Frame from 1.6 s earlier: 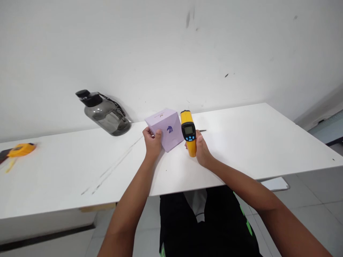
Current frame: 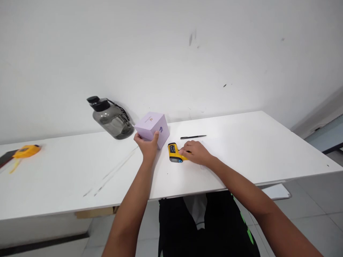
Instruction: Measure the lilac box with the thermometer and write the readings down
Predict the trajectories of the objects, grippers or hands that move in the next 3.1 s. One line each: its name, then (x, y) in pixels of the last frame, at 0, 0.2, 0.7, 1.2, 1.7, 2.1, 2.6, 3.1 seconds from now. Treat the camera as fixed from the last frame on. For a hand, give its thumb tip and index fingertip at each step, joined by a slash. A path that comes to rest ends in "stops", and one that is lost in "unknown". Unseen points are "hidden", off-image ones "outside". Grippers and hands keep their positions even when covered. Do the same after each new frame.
black pen: (193, 136) (193, 136) (193, 136) (213, 110) (230, 160) (228, 156) stops
right hand: (179, 151)/(181, 149) (193, 137)/(189, 133) (201, 135)/(198, 130) (214, 126)/(212, 125) (214, 153)/(214, 161) (212, 155)/(214, 163) stops

